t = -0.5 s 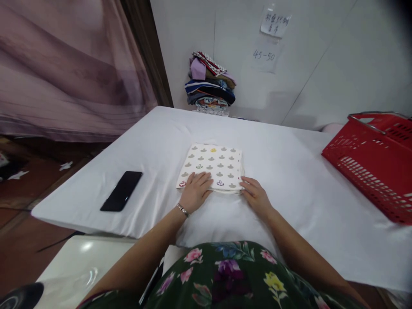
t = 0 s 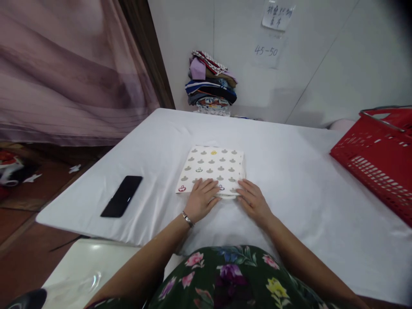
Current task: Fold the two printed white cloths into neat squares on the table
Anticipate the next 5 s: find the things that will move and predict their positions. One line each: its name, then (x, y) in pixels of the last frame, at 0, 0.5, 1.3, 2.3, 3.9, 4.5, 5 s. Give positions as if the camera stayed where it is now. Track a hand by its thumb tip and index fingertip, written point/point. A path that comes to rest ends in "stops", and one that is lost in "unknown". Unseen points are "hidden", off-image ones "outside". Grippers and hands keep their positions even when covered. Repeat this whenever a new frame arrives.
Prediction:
folded white printed cloth: (213, 172) (212, 171) (214, 172) (213, 173) (230, 189) (229, 195) (227, 120)
left hand: (219, 198)/(221, 189) (214, 192)/(218, 189) (199, 198)/(206, 187) (189, 173)/(183, 170) (204, 165)/(202, 164) (198, 168)/(196, 154) (187, 122)/(177, 80)
right hand: (241, 199)/(236, 190) (240, 196)/(234, 191) (250, 183)/(247, 177) (240, 175)/(248, 163) (245, 153)/(243, 148) (264, 161)/(257, 139) (279, 120)/(283, 104)

